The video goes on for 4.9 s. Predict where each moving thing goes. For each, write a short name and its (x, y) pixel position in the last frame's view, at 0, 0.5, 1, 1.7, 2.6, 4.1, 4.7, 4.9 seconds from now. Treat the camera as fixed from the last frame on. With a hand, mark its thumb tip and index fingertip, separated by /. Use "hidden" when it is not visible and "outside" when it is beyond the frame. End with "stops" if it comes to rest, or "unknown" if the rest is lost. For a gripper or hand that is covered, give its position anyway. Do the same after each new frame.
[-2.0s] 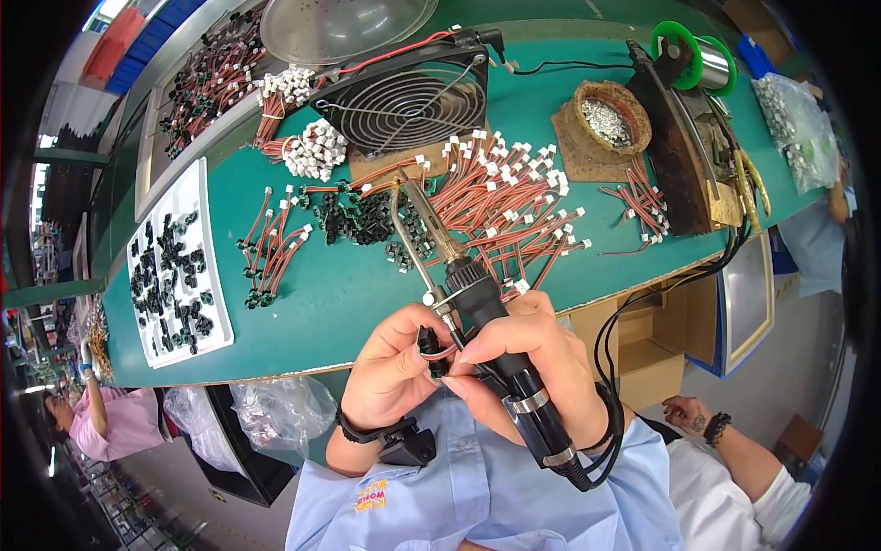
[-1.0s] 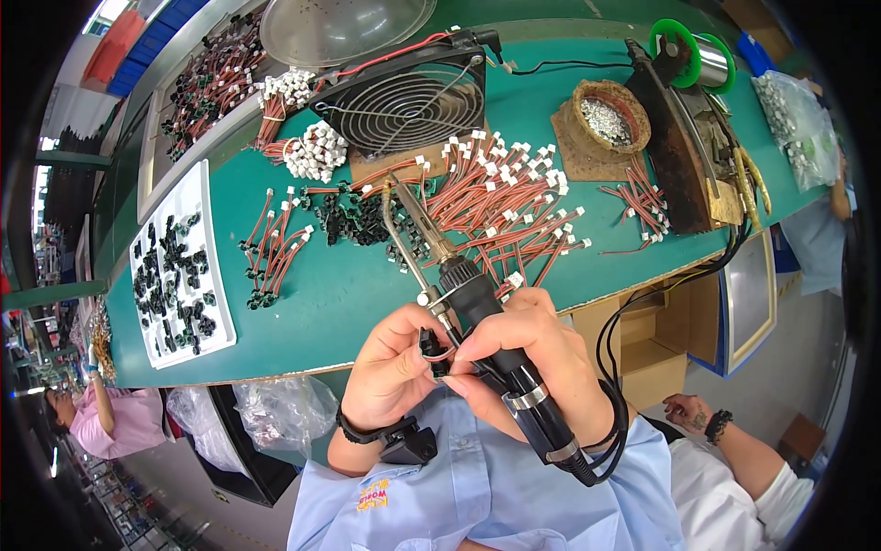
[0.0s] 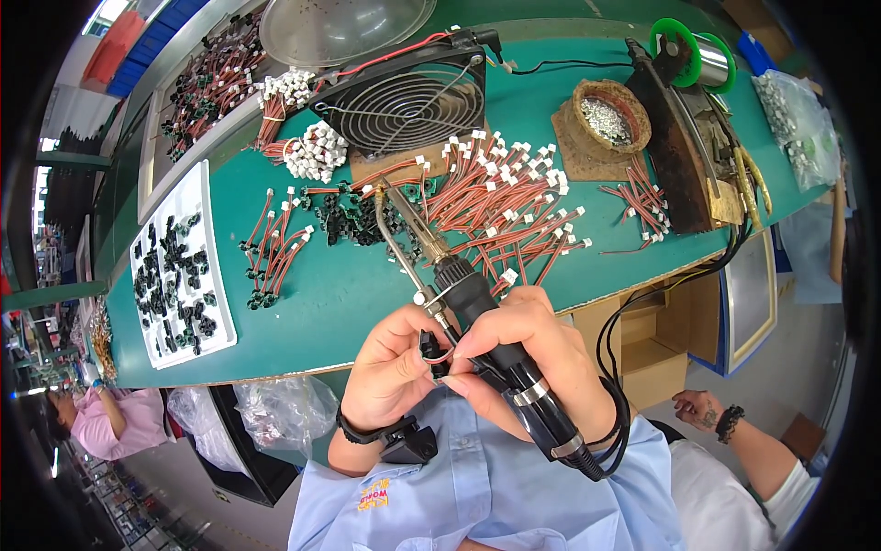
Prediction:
black soldering iron with solder feed tube: (482, 320) (481, 320) (482, 320) (555, 289) (520, 385) (540, 397) (645, 235) (650, 236)
small green circuit board assembly with red leads: (434, 354) (434, 355) (435, 354) (418, 322) (395, 303) (387, 308) (389, 338) (393, 342)
left hand: (416, 352)/(437, 337) (416, 353)/(432, 330) (417, 352)/(434, 332) (412, 328)/(408, 325) (394, 311)/(378, 319) (384, 315)/(375, 320) (372, 338)/(382, 329) (373, 340)/(388, 330)
right hand: (455, 379)/(466, 348) (458, 383)/(463, 348) (456, 379)/(468, 348) (489, 350)/(524, 305) (512, 418)/(512, 391) (532, 425)/(545, 393) (621, 229)/(650, 191) (623, 238)/(649, 200)

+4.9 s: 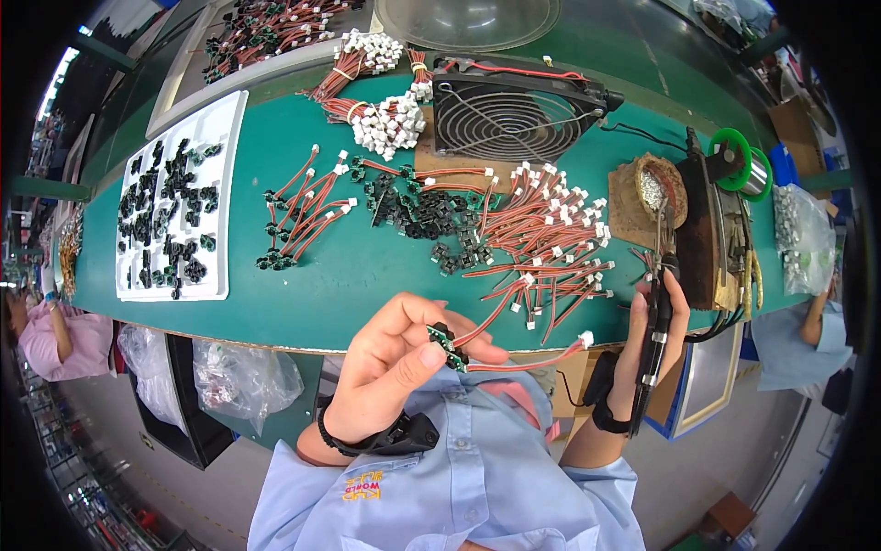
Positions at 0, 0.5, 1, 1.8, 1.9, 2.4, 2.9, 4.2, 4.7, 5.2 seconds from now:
black soldering iron with solder feed tube: (661, 302) (656, 325) (657, 328) (632, 314) (626, 303) (620, 291) (622, 303) (619, 303) (629, 310) (651, 348)
small green circuit board assembly with red leads: (452, 347) (454, 356) (316, 280) hidden hidden hidden hidden hidden hidden hidden
bunch of circuit boards with red leads and white plugs: (300, 214) (300, 214) (300, 214) (300, 214) (300, 214) (310, 197) (211, 126) hidden hidden hidden
small green circuit board assembly with red leads: hidden hidden hidden hidden hidden hidden hidden (426, 179) (358, 262) (490, 362)
left hand: (437, 341)/(442, 334) (437, 350)/(447, 341) (301, 285)/(307, 277) (329, 254)/(311, 164) (326, 256)/(318, 171) (317, 230)/(312, 186) (240, 159)/(233, 133) (411, 194)/(414, 173) (359, 277)/(353, 257) (478, 374)/(496, 327)
right hand: (638, 297)/(668, 272) (630, 324)/(660, 301) (627, 334)/(655, 315) (614, 311)/(629, 277) (610, 324)/(624, 270) (571, 317)/(577, 260) (589, 310)/(596, 286) (593, 301)/(611, 296) (601, 302)/(626, 295) (603, 357)/(647, 338)

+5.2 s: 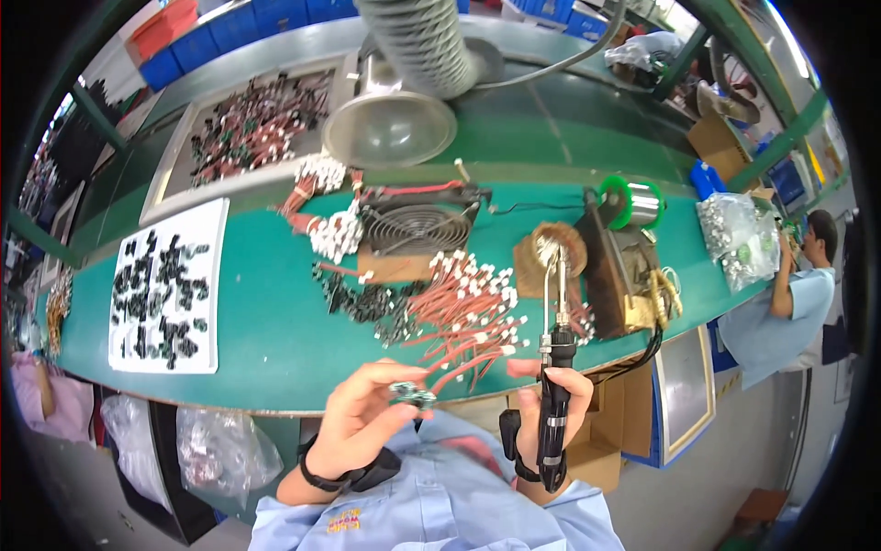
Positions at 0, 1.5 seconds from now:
black soldering iron with solder feed tube: (556, 369) (459, 398)
small green circuit board assembly with red leads: (416, 394) (382, 411)
left hand: (409, 404)/(415, 367) (385, 428)/(373, 388)
right hand: (516, 385)/(549, 362) (435, 423)/(440, 411)

